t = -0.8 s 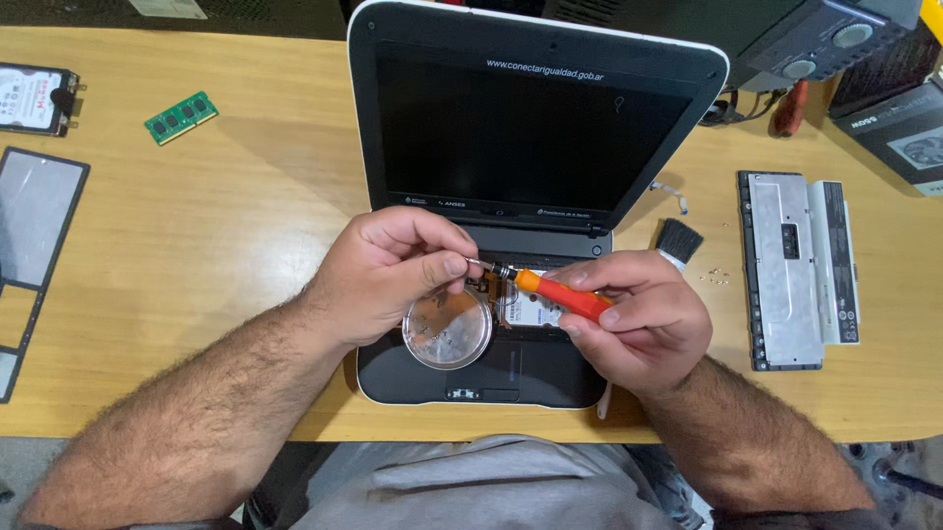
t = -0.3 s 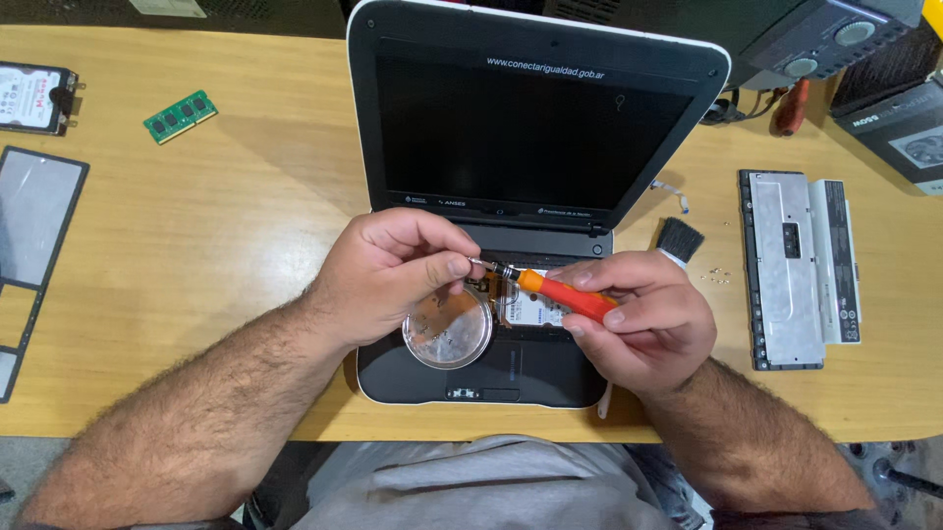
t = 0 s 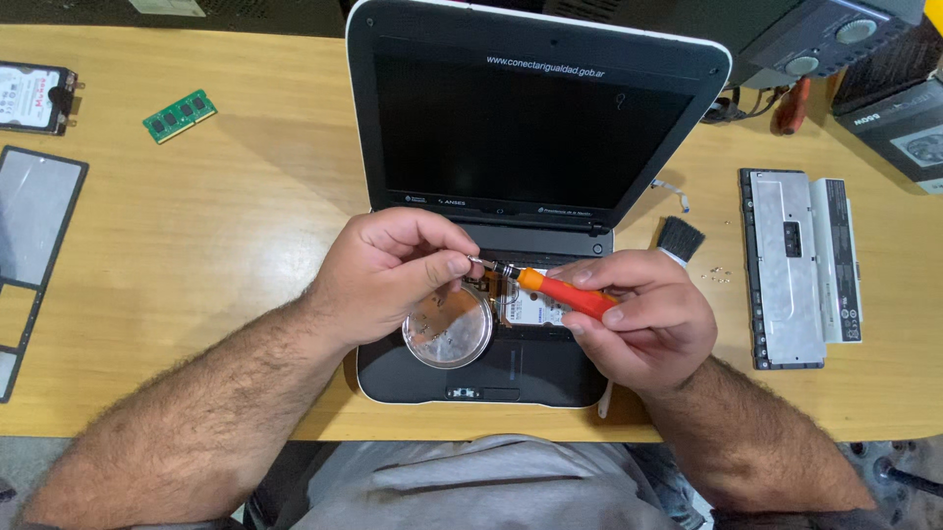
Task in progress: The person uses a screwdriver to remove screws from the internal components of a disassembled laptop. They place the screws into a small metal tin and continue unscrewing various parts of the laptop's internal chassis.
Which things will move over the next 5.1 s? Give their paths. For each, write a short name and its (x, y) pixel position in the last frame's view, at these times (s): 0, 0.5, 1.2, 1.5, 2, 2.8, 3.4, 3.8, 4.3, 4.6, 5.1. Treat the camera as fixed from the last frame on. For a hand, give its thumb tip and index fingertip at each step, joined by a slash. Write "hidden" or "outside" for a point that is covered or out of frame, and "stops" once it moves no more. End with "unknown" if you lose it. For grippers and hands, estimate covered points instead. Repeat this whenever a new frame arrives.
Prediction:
red and orange screwdriver: (558, 290) (564, 297) (569, 303) (576, 287) (529, 271) (514, 270) (503, 265) (492, 267) (498, 263) (490, 258) (501, 264)
left hand: (470, 264)/(474, 248) (476, 274)/(482, 279) (485, 277)/(487, 280) (473, 277)/(474, 242) (380, 141)/(363, 121) (405, 160)/(400, 158) (406, 159)/(406, 157) (407, 160)/(408, 145) (410, 161)/(408, 135) (410, 161)/(405, 145) (410, 162)/(408, 137)
right hand: (566, 321)/(612, 318) (565, 319)/(605, 319) (592, 327)/(629, 314) (591, 309)/(659, 290) (541, 287)/(573, 266) (521, 282)/(537, 267) (510, 282)/(522, 256) (511, 281)/(502, 261) (502, 275)/(513, 259) (500, 261)/(501, 248) (483, 279)/(535, 275)

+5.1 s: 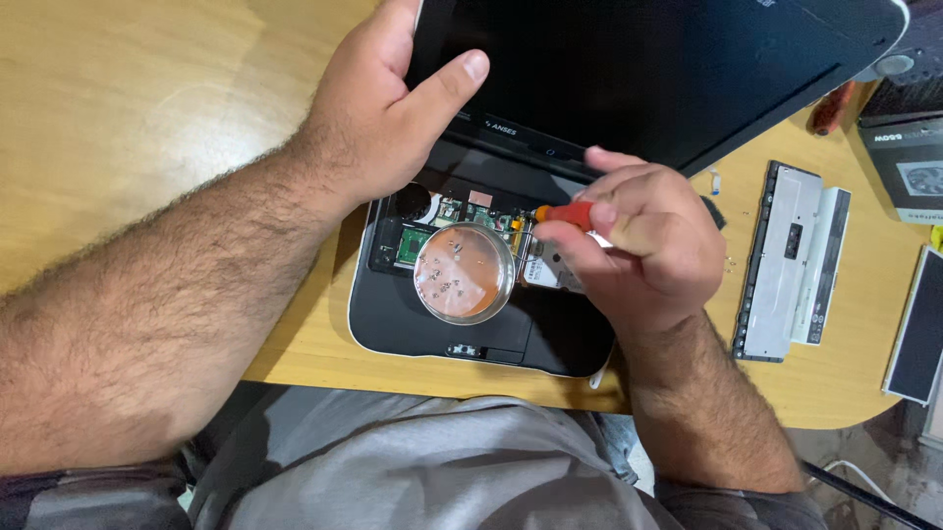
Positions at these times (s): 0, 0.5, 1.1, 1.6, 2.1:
right hand: (534, 229)/(605, 236) (575, 214)/(596, 220) (568, 217)/(588, 211) (534, 229)/(603, 223) (581, 210)/(598, 205)

